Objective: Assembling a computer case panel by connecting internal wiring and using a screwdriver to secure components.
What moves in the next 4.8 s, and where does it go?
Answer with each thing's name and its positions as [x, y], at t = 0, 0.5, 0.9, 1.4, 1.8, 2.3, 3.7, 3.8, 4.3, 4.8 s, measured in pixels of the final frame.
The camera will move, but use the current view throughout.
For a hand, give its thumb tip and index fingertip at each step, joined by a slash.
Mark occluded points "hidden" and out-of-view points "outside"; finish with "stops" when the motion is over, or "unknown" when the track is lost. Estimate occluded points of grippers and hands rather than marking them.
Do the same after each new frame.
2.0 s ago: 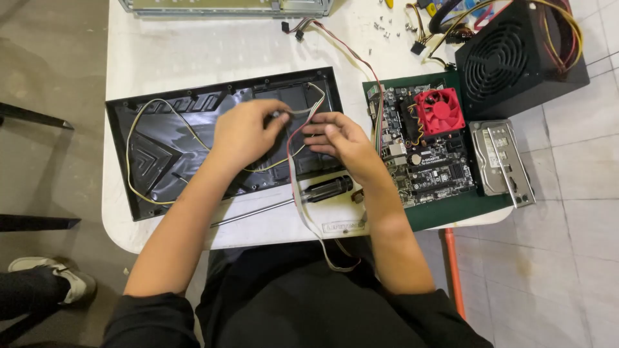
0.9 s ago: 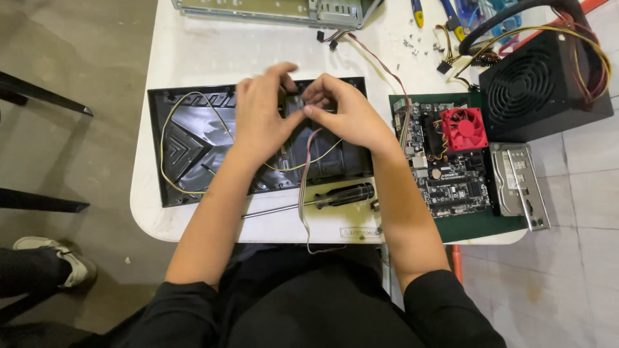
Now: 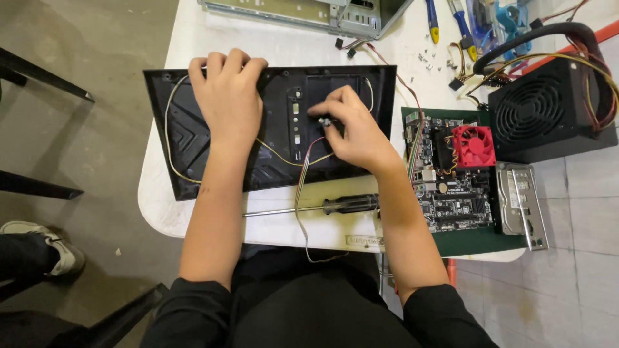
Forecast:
black plastic case front panel: [274, 128] [272, 132] [272, 129] [268, 133] [268, 136] [268, 136] [269, 135] [283, 141] stops
long screwdriver with black and clear handle: [323, 207] [323, 207] [323, 207] [323, 207] [323, 207] [323, 207] [323, 207] [325, 208] [463, 241] [448, 245]
front panel switch wires: [311, 145] [321, 144] [319, 142] [304, 137] [302, 134] [299, 135] [297, 130] stops
left hand: [236, 79]/[262, 67] [245, 75]/[262, 69] [245, 65]/[260, 63] [242, 66]/[260, 65] [242, 66]/[258, 64] [240, 65]/[254, 65] [264, 103]/[286, 85] [284, 115]/[300, 98] [297, 198]/[309, 185] [436, 64]/[443, 61]
right hand: [331, 126]/[310, 114] [332, 111]/[343, 113] [330, 111]/[328, 106] [309, 100]/[307, 92] [305, 100]/[300, 92] [304, 99]/[302, 96] [371, 219]/[377, 190] [366, 213]/[369, 188] [549, 271]/[532, 242] [513, 270]/[504, 250]

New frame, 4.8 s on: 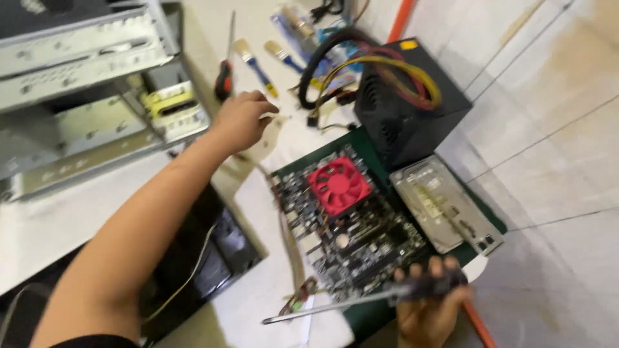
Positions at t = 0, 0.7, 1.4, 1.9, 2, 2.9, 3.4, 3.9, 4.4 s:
long screwdriver with black and clear handle: [387, 293] [372, 309] [352, 251] [176, 218] [169, 213] [156, 213] [87, 219] [8, 243] outside
small silver screw: hidden hidden [155, 261] [97, 265] [95, 267] [91, 274] [90, 267] outside outside
left hand: [270, 119]/[277, 112] [305, 87]/[310, 91] [152, 269]/[150, 271] [90, 276]/[92, 262] [89, 279]/[92, 264] [86, 283]/[92, 270] [88, 276]/[87, 267] [100, 275]/[95, 253] [145, 246]/[146, 233]
right hand: [466, 292]/[449, 267] [463, 315]/[446, 288] [457, 265]/[423, 243] [293, 168]/[265, 123] [275, 161]/[259, 112] [258, 156]/[234, 103] [109, 136]/[174, 90] [0, 142]/[43, 90] outside

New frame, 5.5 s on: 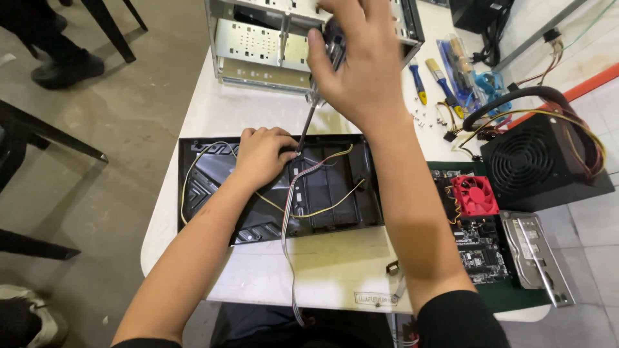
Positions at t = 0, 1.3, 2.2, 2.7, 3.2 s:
long screwdriver with black and clear handle: [315, 97] [315, 101] [319, 114] [326, 112] [326, 108]
right hand: [316, 31]/[322, 11] [320, 27]/[321, 0] [309, 84]/[326, 70] [319, 50]/[329, 59] [330, 36]/[326, 48]

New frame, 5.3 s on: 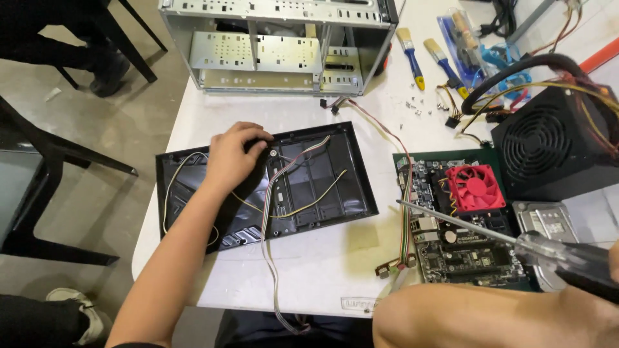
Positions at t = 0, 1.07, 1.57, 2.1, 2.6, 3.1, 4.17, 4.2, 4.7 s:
long screwdriver with black and clear handle: hidden [490, 288] [372, 245] [370, 234] [363, 230] stops
small green circuit board with ribbon cable: [404, 237] [404, 237] [404, 237] [404, 237] [404, 237] [404, 237] [429, 254] [431, 253] [443, 230]
front panel switch wires: [272, 184] [262, 209] [244, 187] [218, 161] [212, 162] [251, 101] [236, 140] stops
left hand: [264, 145]/[270, 140] [268, 227]/[257, 225] [241, 210]/[242, 195] [190, 172]/[217, 157] [188, 177]/[199, 163] [221, 89]/[224, 82] [329, 214]/[344, 195] [334, 214]/[347, 196] [370, 135]/[376, 120]

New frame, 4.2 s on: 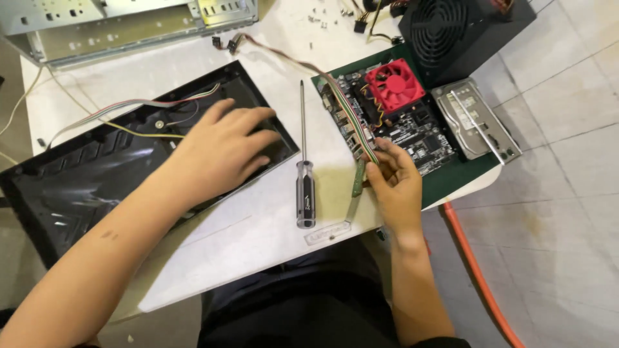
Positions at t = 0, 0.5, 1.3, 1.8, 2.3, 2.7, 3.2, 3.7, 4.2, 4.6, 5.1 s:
small green circuit board with ribbon cable: [366, 162] [374, 138] [312, 43] outside outside [161, 95] [145, 178] [166, 158] stops
left hand: [265, 160]/[272, 137] [281, 67]/[281, 49] [53, 15]/[83, 65] [126, 136]/[124, 153] outside outside outside [21, 177]/[2, 181] [35, 188]/[23, 182] [27, 189]/[22, 180] [21, 188]/[17, 180]
right hand: [369, 164]/[377, 142] [389, 139]/[397, 113] [336, 8]/outside outside outside [202, 76]/[197, 47] [188, 156]/[177, 147] [186, 154]/[180, 134] [177, 144]/[167, 128] [177, 144]/[168, 128] [184, 166]/[165, 132]

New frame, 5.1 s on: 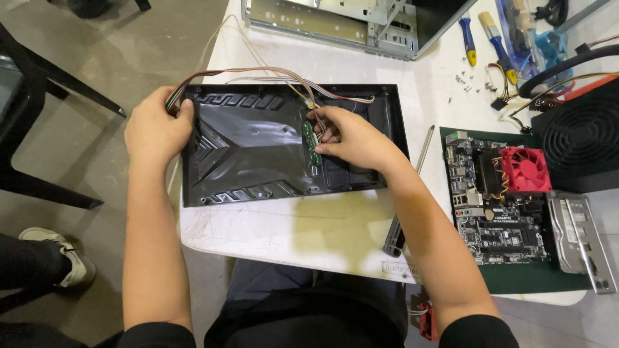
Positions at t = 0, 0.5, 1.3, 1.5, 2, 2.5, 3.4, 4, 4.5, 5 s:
small green circuit board with ribbon cable: [312, 140] [311, 133] [313, 134] [313, 132] [314, 132] [318, 136] [326, 137] [323, 137] [323, 132] [319, 129]
left hand: [186, 105]/[182, 97] [185, 105]/[182, 97] [182, 103]/[179, 95] [182, 103]/[179, 96] [183, 103]/[180, 96] [169, 105]/[170, 88] [163, 123]/[154, 96] [162, 116]/[152, 89] [162, 119]/[152, 89] [176, 108]/[172, 87]
right hand: [318, 151]/[314, 116] [314, 146]/[316, 110] [312, 144]/[313, 111] [313, 143]/[313, 112] [314, 144]/[315, 111] [318, 152]/[316, 118] [323, 156]/[331, 131] [327, 153]/[337, 132] [324, 152]/[344, 124] [318, 145]/[341, 116]

